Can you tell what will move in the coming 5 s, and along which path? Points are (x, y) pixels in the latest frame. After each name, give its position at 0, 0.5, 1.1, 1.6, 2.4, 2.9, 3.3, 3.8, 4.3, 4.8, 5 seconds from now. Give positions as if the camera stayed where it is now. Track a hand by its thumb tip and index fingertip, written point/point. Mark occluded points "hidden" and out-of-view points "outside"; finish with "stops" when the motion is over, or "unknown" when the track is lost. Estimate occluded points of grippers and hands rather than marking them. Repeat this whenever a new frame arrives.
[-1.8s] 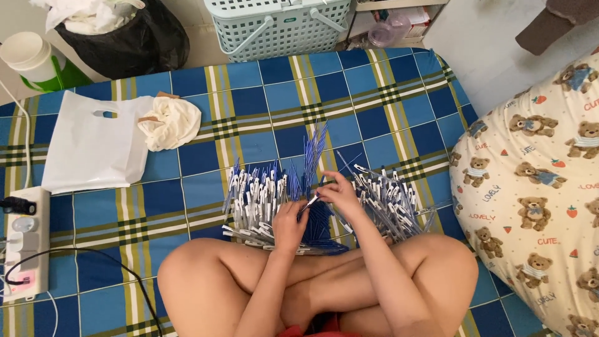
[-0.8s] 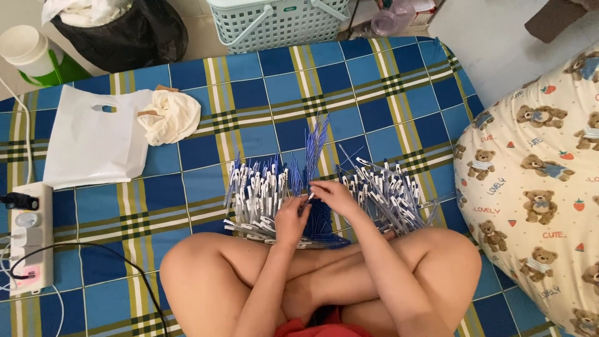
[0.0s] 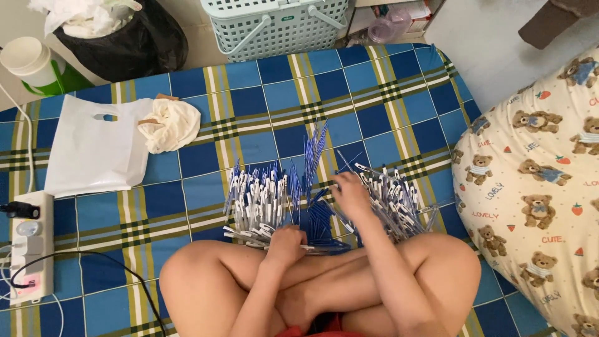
pen barrel with white clip: (307, 248) (314, 234) (312, 210) (303, 211) (306, 217) (305, 220) (303, 214) (304, 209) (307, 215) stops
blue ink refill: hidden hidden (321, 163) (315, 199) (313, 201) (309, 205) hidden hidden hidden hidden hidden
left hand: (306, 251)/(303, 245) (313, 241)/(313, 229) (304, 208)/(294, 187) (285, 200)/(276, 185) (314, 225)/(305, 200) (311, 223)/(314, 211) (305, 215)/(306, 210) (305, 214)/(303, 207) (310, 216)/(310, 210) stops
right hand: (331, 188)/(331, 180) (324, 170)/(324, 168) (321, 162)/(325, 161) (316, 194)/(315, 195) (319, 193)/(321, 194) (311, 201)/(313, 197) (307, 208)/(308, 204) (318, 218)/(321, 216) (322, 193)/(321, 185) (321, 193)/(322, 189) (316, 200)/(320, 199)

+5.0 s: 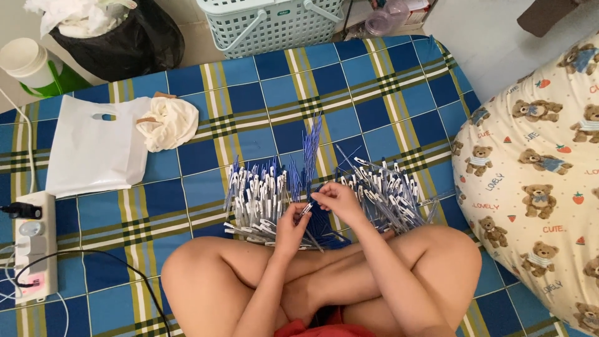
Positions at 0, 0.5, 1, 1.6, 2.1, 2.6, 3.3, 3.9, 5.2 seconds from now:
pen barrel with white clip: (306, 210) (306, 210) (363, 180) hidden hidden hidden hidden hidden hidden
pen barrel with white clip: hidden hidden (298, 222) (304, 205) (307, 207) stops
blue ink refill: hidden hidden hidden hidden (318, 162) (330, 180) (315, 194) hidden hidden
left hand: (309, 212)/(308, 206) (311, 212)/(309, 209) (309, 224)/(292, 214) (308, 210)/(300, 198) (310, 214)/(304, 199) (316, 217)/(310, 209) stops
right hand: (313, 196)/(317, 194) (302, 209)/(301, 196) (356, 187)/(365, 175) (311, 165)/(319, 155) (318, 169)/(322, 166) (320, 195)/(319, 192) (321, 181)/(316, 178) (326, 201)/(327, 196) (314, 197)/(311, 194)

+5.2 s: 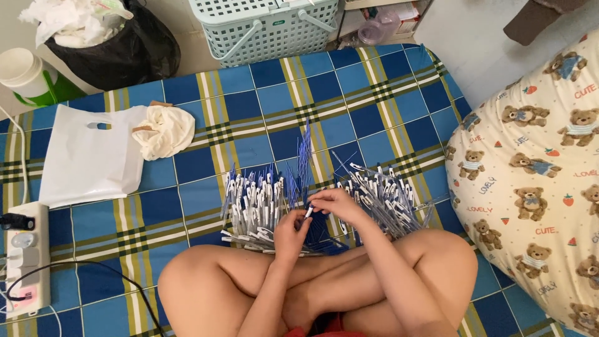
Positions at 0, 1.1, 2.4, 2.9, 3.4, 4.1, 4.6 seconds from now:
pen barrel with white clip: hidden hidden (290, 207) (308, 212) (307, 215) (301, 205) (304, 207)
blue ink refill: hidden hidden (320, 147) (331, 182) (319, 195) hidden hidden
left hand: (311, 218)/(306, 213) (310, 253)/(310, 249) (282, 197)/(288, 195) (310, 216)/(315, 204) (307, 215)/(310, 204) (301, 209)/(303, 191) (304, 209)/(307, 201)
right hand: (311, 202)/(308, 199) (334, 191)/(329, 184) (321, 158)/(324, 152) (323, 195)/(325, 191) (311, 205)/(315, 199) (335, 184)/(336, 182) (317, 196)/(313, 192)

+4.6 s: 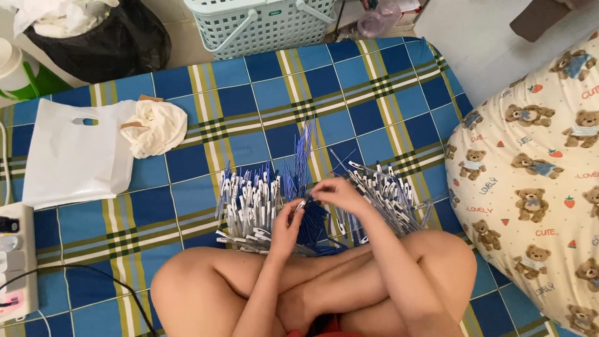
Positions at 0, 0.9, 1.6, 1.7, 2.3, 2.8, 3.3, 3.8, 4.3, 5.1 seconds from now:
pen barrel with white clip: (300, 206) (304, 207) (303, 207) (303, 207) (365, 176) hidden hidden hidden hidden hidden
pen barrel with white clip: hidden hidden hidden hidden hidden (275, 191) (288, 195) (303, 208) stops
blue ink refill: hidden hidden hidden hidden hidden hidden (315, 137) (324, 179) (314, 192) (306, 197)
left hand: (301, 208)/(304, 200) (302, 211)/(302, 200) (301, 210)/(302, 198) (300, 209)/(300, 197) (267, 201)/(257, 192) (276, 198)/(273, 191) (287, 198)/(287, 191) (303, 212)/(303, 204) (301, 211)/(301, 204) (299, 209)/(299, 202)
right hand: (315, 195)/(310, 191) (307, 194)/(303, 190) (304, 198)/(302, 193) (303, 201)/(300, 195) (367, 179)/(366, 174) (322, 141)/(320, 135) (313, 151)/(319, 142) (314, 192)/(317, 187) (307, 199)/(310, 191) (308, 193)/(307, 190)

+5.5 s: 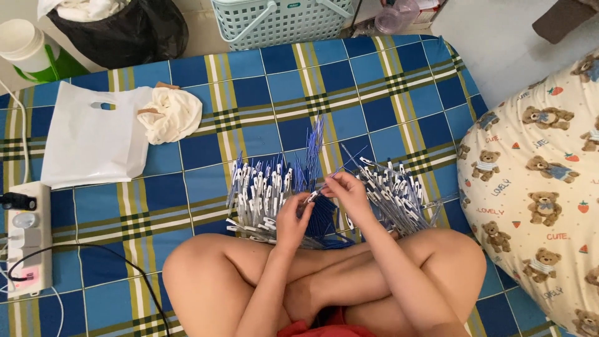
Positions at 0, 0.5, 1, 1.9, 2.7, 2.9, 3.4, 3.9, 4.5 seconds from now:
pen barrel with white clip: (310, 198) (308, 197) (301, 191) (314, 198) (357, 179) (367, 174) hidden hidden hidden
left hand: (313, 202)/(310, 195) (310, 201)/(308, 193) (299, 195)/(302, 188) (313, 203)/(314, 196) (302, 198)/(298, 190) (263, 194)/(254, 185) (261, 196)/(256, 188) (299, 197)/(298, 187) (305, 198)/(304, 189)
right hand: (326, 179)/(325, 179) (329, 173)/(325, 168) (328, 187)/(328, 185) (324, 191)/(323, 184) (332, 183)/(330, 169) (366, 184)/(363, 173) (336, 172)/(334, 166) (321, 130)/(327, 127) (323, 154)/(323, 156)

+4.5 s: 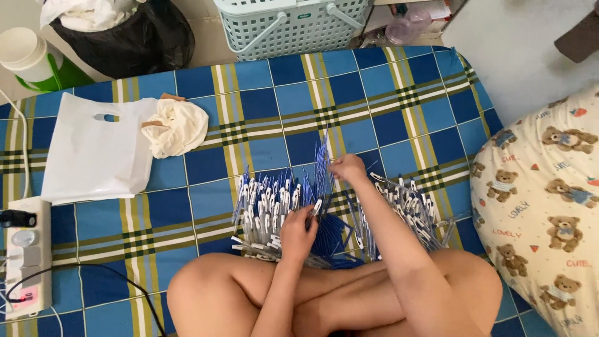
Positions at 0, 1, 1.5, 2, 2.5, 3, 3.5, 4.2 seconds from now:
pen barrel with white clip: (316, 207) (317, 218) (320, 216) (323, 217) (329, 220) (330, 221) (327, 220) (324, 216)
blue ink refill: hidden (322, 151) (329, 172) (334, 190) (342, 198) (344, 210) (341, 210) (339, 206)
left hand: (313, 218)/(312, 208) (320, 224)/(313, 216) (323, 223)/(314, 215) (333, 229)/(319, 217) (339, 232)/(324, 220) (338, 233)/(325, 219) (325, 222)/(323, 218) (320, 220)/(318, 214)
right hand: (330, 169)/(330, 170) (321, 160)/(322, 159) (330, 180)/(329, 178) (334, 199)/(334, 196) (339, 204)/(340, 201) (339, 216)/(342, 212) (349, 197)/(350, 196) (338, 202)/(341, 200)

